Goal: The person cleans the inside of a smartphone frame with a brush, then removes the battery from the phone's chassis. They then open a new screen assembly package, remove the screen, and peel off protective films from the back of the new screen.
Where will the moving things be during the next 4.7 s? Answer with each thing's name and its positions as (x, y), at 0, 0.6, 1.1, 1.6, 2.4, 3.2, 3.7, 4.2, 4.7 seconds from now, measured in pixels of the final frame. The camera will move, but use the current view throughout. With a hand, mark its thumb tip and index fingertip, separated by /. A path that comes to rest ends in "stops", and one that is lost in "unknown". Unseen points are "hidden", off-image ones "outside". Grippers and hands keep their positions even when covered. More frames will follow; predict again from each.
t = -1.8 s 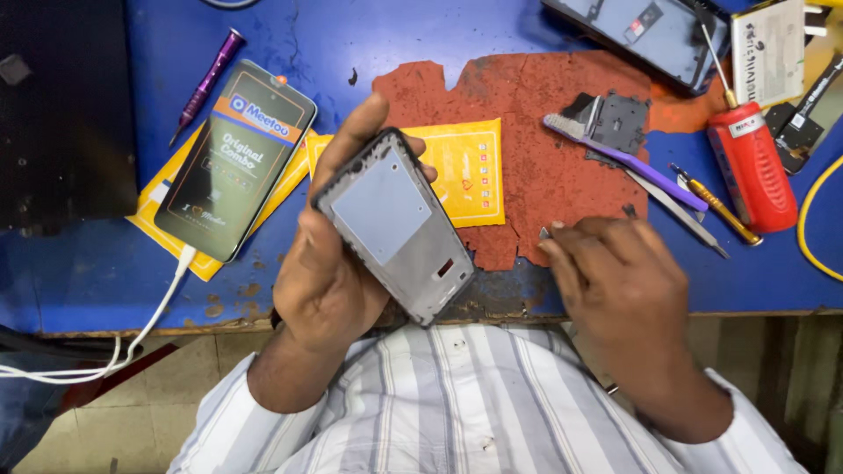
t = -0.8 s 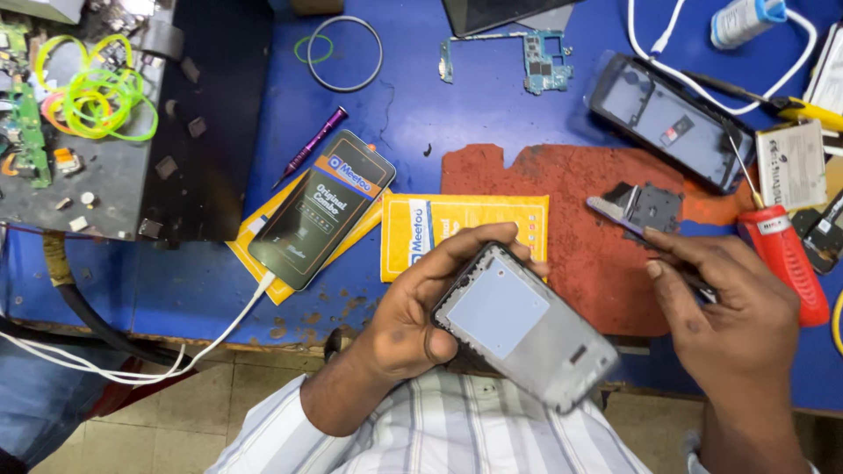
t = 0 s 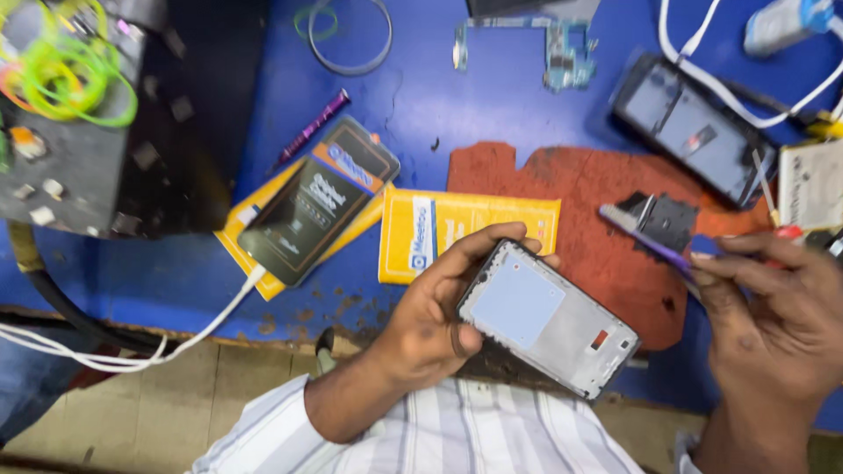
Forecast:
smartphone frame chassis: (548, 319) (530, 334) (530, 334) (529, 334) (527, 333) (527, 333) (533, 333) (532, 331) (531, 326)
thin metal scraper blade: (706, 255) (519, 288) (510, 290) (515, 284) (513, 285) (499, 301) (517, 281) (508, 297) (501, 286)
left hand: (474, 342)/(527, 231) (480, 342)/(514, 255) (482, 341)/(516, 255) (485, 347)/(515, 261) (487, 353)/(512, 262) (485, 350)/(516, 262) (490, 353)/(516, 262) (488, 365)/(512, 257) (488, 375)/(498, 265)
right hand: (698, 261)/(710, 257) (530, 299)/(532, 282) (522, 298)/(526, 286) (528, 286)/(536, 278) (517, 287)/(535, 282) (504, 301)/(524, 295) (523, 282)/(546, 282) (517, 294)/(534, 286) (505, 292)/(533, 288)

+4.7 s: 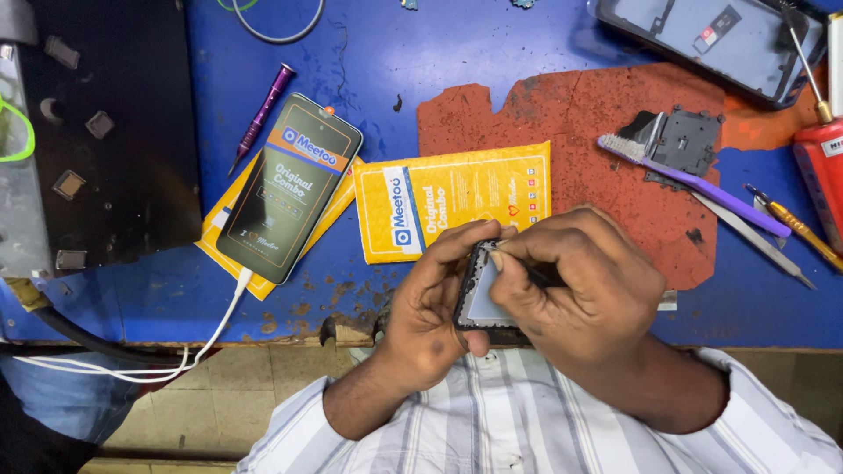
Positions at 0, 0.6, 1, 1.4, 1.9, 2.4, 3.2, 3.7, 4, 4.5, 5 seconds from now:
smartphone frame chassis: (527, 290) (522, 294) (520, 295) (520, 295) (520, 293) (503, 333) (502, 336) (505, 336) (504, 337) (504, 339) (510, 330)
thin metal scraper blade: (494, 250) (480, 264) (479, 262) (485, 254) (497, 251) (503, 242) (502, 242) (497, 240) (499, 240) (500, 246) (497, 255)
left hand: (482, 351)/(487, 227) (483, 362)/(481, 223) (485, 360)/(476, 232) (483, 361)/(475, 238) (484, 362)/(475, 232) (398, 297)/(486, 211) (405, 302)/(491, 220) (415, 306)/(493, 224) (417, 304)/(494, 225) (410, 300)/(496, 224) (420, 313)/(498, 224)
right hand: (489, 258)/(520, 249) (483, 265)/(506, 257) (475, 262)/(505, 255) (469, 266)/(511, 258) (491, 258)/(526, 258) (519, 248)/(525, 231) (514, 246)/(527, 243) (507, 243)/(521, 241) (509, 244)/(526, 243) (511, 248)/(522, 246) (507, 257)/(520, 252)

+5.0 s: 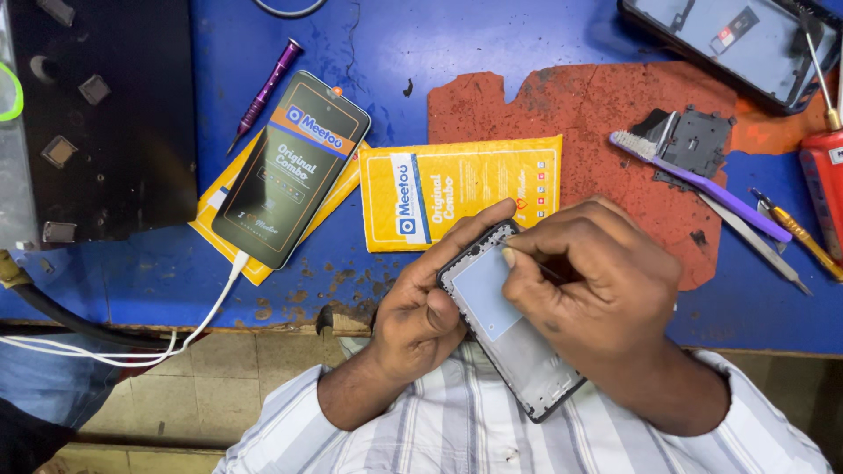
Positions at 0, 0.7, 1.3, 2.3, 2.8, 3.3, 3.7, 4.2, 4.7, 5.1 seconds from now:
smartphone frame chassis: (516, 321) (519, 318) (472, 307) (418, 230) (487, 237) (389, 183) (396, 173) (373, 189) (531, 294) (593, 303)
purple toothbrush: (701, 184) (701, 184) (703, 177) (544, 249) (516, 211) (480, 318) (508, 309) (632, 213) (714, 107) (714, 107)
thin metal scraper blade: (506, 246) (515, 229) (588, 224) (588, 224) (588, 224) (588, 224) (588, 224) (588, 224) hidden hidden
left hand: (429, 301)/(506, 215) (442, 315)/(506, 212) (406, 255)/(492, 190) (330, 237)/(405, 147) (377, 229)/(486, 106) (240, 141)/(355, 46) (236, 110)/(345, 35) (206, 130)/(299, 39) outside/(478, 246) (405, 393)/(350, 309)
right hand: (515, 249)/(530, 244) (524, 233)/(538, 231) (703, 191)/(716, 165) (552, 268)/(560, 257) (534, 225)/(548, 214) (510, 328)/(500, 304) (526, 304)/(535, 284) (647, 216)/(662, 206) (562, 359)/(585, 242) (597, 373)/(636, 247)

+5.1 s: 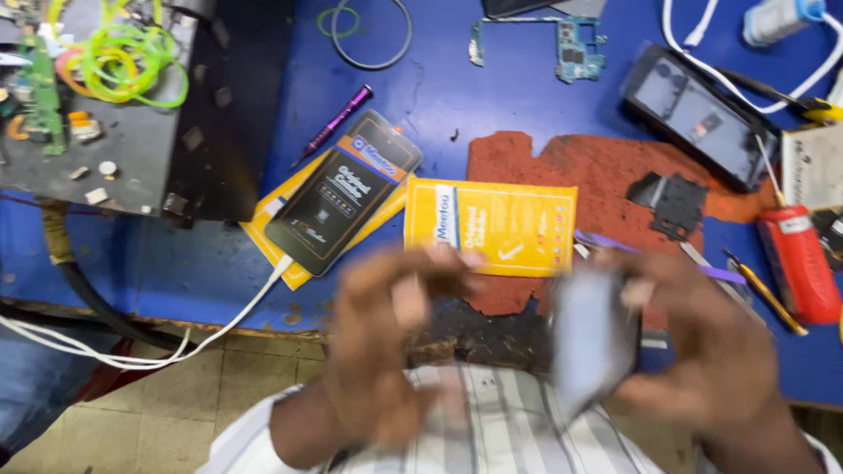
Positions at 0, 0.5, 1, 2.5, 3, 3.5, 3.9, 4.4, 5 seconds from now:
smartphone frame chassis: (593, 336) (614, 216) (609, 221) (559, 283) (551, 270) stops
yellow Meetoo padded envelope: (490, 228) (492, 234) (548, 273) stops
black screen assembly with flex cable: (523, 7) (523, 7) hidden hidden outside (777, 227) (679, 289) (665, 285) (643, 275)
left hand: (448, 384)/(419, 298) (489, 284)/(513, 188) (491, 280)/(508, 219) (505, 322)/(523, 242) (514, 283)/(512, 202) (649, 237)/(657, 208) (555, 281)/(556, 270) (562, 287)/(576, 267) (487, 332)/(505, 299)
right hand: (599, 394)/(637, 280) (674, 236)/(633, 207) (677, 228)/(644, 192) unknown

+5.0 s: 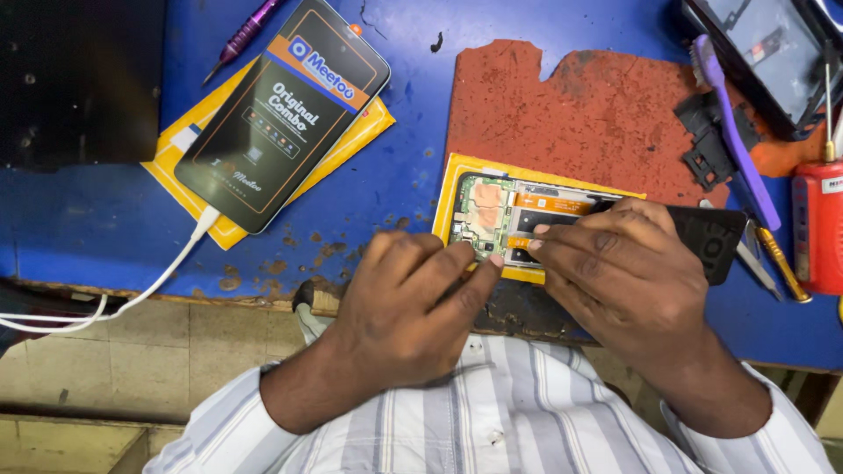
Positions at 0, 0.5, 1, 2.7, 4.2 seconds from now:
left hand: (466, 294)/(491, 259) (492, 304)/(499, 253) (497, 299)/(495, 247) (488, 291)/(492, 236) (477, 268)/(505, 212)
right hand: (538, 273)/(543, 243) (534, 272)/(536, 247) (530, 271)/(529, 245) (735, 205)/(800, 138) (560, 271)/(557, 213)

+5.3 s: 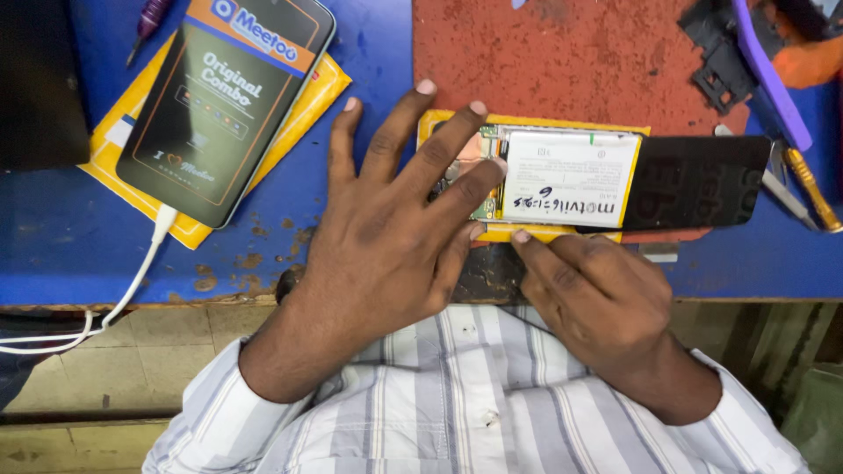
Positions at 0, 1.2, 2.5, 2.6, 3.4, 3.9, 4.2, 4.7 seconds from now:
left hand: (467, 231)/(491, 176) (466, 226)/(492, 164) (456, 214)/(473, 124) (458, 215)/(474, 125) (455, 223)/(488, 203) stops
right hand: (531, 262)/(526, 235) (536, 254)/(527, 225) (548, 255)/(530, 226) (548, 255)/(530, 228) (545, 255)/(529, 229) (541, 255)/(526, 229) stops

